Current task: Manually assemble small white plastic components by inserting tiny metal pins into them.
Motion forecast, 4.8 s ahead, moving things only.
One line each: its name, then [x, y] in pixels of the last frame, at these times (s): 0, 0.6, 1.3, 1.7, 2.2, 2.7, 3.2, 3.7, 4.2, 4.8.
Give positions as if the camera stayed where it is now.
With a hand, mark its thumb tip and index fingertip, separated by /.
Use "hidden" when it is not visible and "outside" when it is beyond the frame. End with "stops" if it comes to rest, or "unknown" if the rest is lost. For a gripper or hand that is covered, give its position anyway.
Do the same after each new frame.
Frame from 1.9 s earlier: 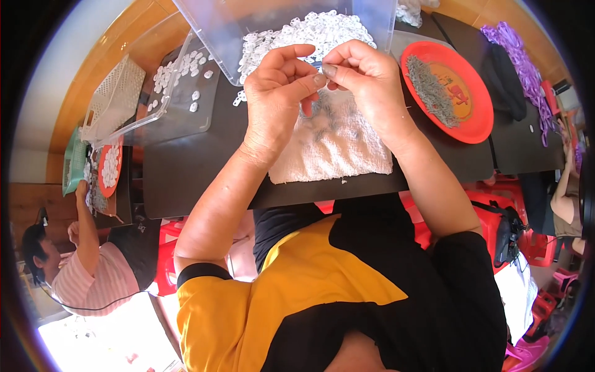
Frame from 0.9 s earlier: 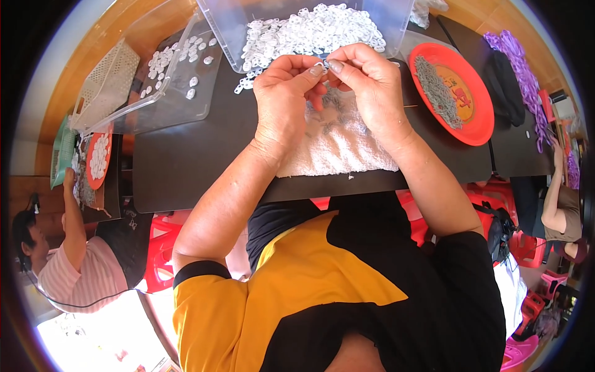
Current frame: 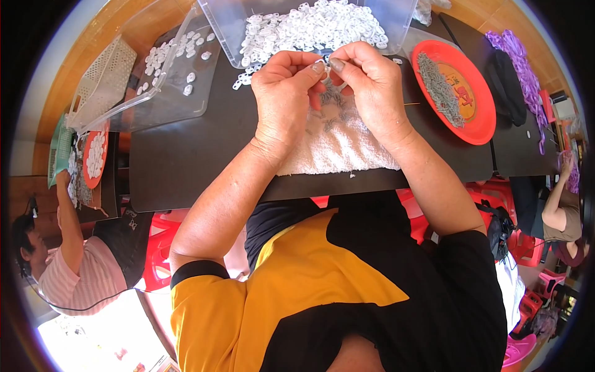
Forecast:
small white plastic piece: [322, 62] [322, 66] [323, 71] [313, 62] [314, 62] [311, 57] [319, 58] [320, 60] [326, 58] [335, 75]
small white plastic piece: hidden hidden hidden hidden [335, 12] [338, 23] [335, 51] [333, 54] [332, 54] [337, 71]
left hand: [320, 64]/[319, 63] [321, 68]/[320, 66] [316, 72]/[315, 69] [312, 65]/[312, 63] [311, 63]/[310, 62] [306, 61]/[306, 61] [317, 61]/[315, 58] [320, 62]/[319, 60] [327, 64]/[324, 55] [346, 87]/[339, 64]
right hand: [335, 65]/[334, 63] [332, 69]/[331, 66] [334, 71]/[331, 69] [320, 12]/[324, 9] [343, 16]/[340, 9] [339, 26]/[337, 21] [343, 52]/[337, 49] [342, 53]/[338, 50] [343, 56]/[336, 52] [347, 63]/[338, 52]

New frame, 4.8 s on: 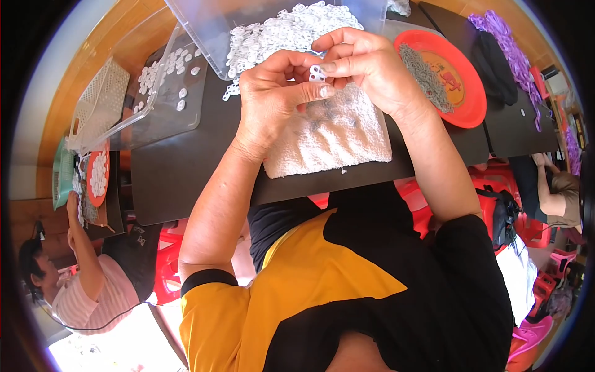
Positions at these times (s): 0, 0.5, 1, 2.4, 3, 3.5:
small white plastic piece: [316, 75] [315, 77] [312, 83] [314, 62] [309, 63] [304, 63]
small white plastic piece: [317, 72] [315, 74] [312, 81] [314, 59] [310, 60] hidden
left hand: [327, 86]/[319, 64] [327, 87]/[316, 68] [328, 93]/[313, 80] [318, 72]/[309, 62] [306, 67]/[308, 72] [301, 65]/[303, 70]
right hand: [326, 62]/[317, 53] [320, 68]/[328, 84] [318, 74]/[322, 89] [320, 58]/[324, 71] [317, 61]/[315, 65] [328, 59]/[327, 54]

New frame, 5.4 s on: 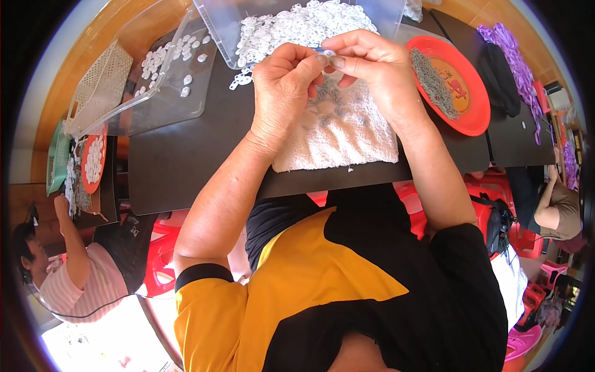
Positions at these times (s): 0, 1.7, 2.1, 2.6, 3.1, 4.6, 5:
small white plastic piece: [327, 55] [331, 55] [330, 63] [329, 68] [328, 74] hidden hidden
small white plastic piece: [329, 54] [332, 52] [331, 59] [329, 65] [328, 72] hidden hidden
left hand: [320, 58]/[321, 63] [335, 66]/[325, 58] [342, 76]/[330, 50] [346, 78]/[334, 58] [340, 85]/[327, 68] [347, 96]/[352, 93] [344, 98]/[346, 92]
right hand: [337, 57]/[327, 47] [343, 46]/[335, 58] [342, 52]/[337, 70] [339, 56]/[340, 81] [339, 63]/[336, 83] [403, 19]/[399, 33] [390, 19]/[388, 35]

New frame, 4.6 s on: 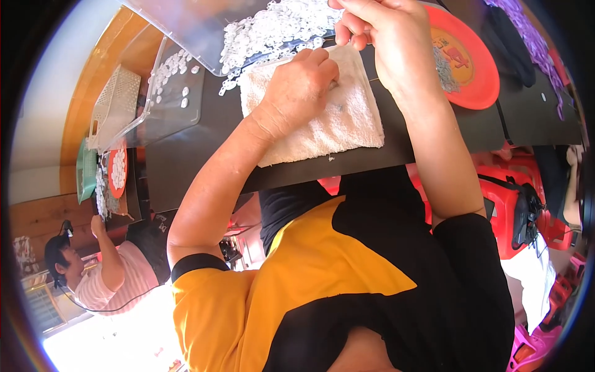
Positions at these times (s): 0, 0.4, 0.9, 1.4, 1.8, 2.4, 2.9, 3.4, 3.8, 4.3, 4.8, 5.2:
small white plastic piece: hidden hidden hidden hidden hidden hidden hidden [292, 39] [291, 40] [289, 41] [273, 42] [276, 44]
tiny metal pin: hidden hidden hidden [301, 55] [297, 52] [302, 44] [289, 33] [289, 33] hidden hidden hidden hidden
left hand: [328, 82]/[331, 79] [325, 85]/[324, 79] [304, 53]/[309, 58] [288, 55]/[298, 59] [287, 56]/[298, 60] [255, 63]/[263, 58] [264, 34]/[261, 31] [295, 42]/[292, 48] [293, 46]/[293, 49] [288, 46]/[292, 48] [269, 42]/[275, 43] [273, 45]/[278, 45]
right hand: outside/[340, 6] outside/[333, 12] [320, 20]/[314, 22] [309, 47]/[306, 45] [309, 52]/[304, 50] [311, 43]/[308, 47] [295, 30]/[295, 33] [297, 27]/[294, 26] [295, 35]/[289, 30] [293, 35]/[291, 31] [284, 40]/[283, 39] [293, 42]/[291, 38]

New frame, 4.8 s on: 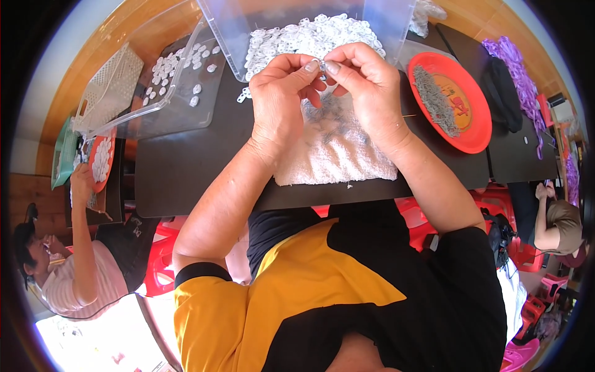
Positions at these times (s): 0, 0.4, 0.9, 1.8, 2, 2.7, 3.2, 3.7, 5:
left hand: [314, 62]/[317, 65] [316, 66]/[318, 68] [315, 70]/[318, 69] [317, 66]/[320, 67] [315, 66]/[316, 67] [317, 71]/[319, 68] [300, 78]/[310, 72] [319, 70]/[319, 74] [315, 75]/[315, 76]
right hand: [330, 66]/[330, 64] [334, 69]/[333, 65] [337, 70]/[336, 63] [340, 67]/[334, 64] [338, 68]/[334, 63] [333, 69]/[332, 68] [332, 68]/[334, 66] [327, 71]/[328, 69] [330, 80]/[326, 75]

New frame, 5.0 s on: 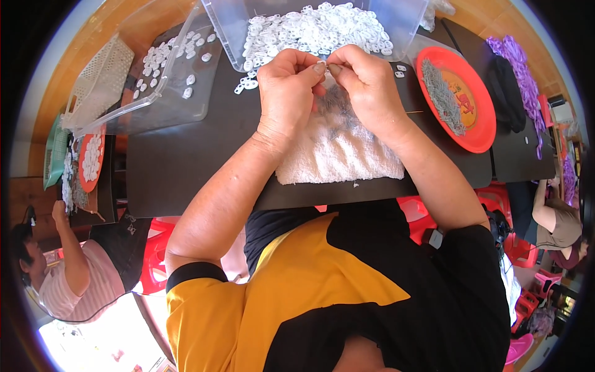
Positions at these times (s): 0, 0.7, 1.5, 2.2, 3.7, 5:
small white plastic piece: hidden hidden [331, 16] [375, 84] [386, 85] [331, 66]
left hand: [321, 65]/[320, 66] [324, 66]/[325, 68] [303, 50]/[304, 53] [310, 55]/[311, 58] [320, 59]/[320, 60] [319, 59]/[321, 61]
right hand: [336, 70]/[332, 65] [336, 67]/[335, 67] [337, 18]/[334, 12] [381, 88]/[377, 82] [393, 87]/[390, 82] [339, 71]/[336, 66]

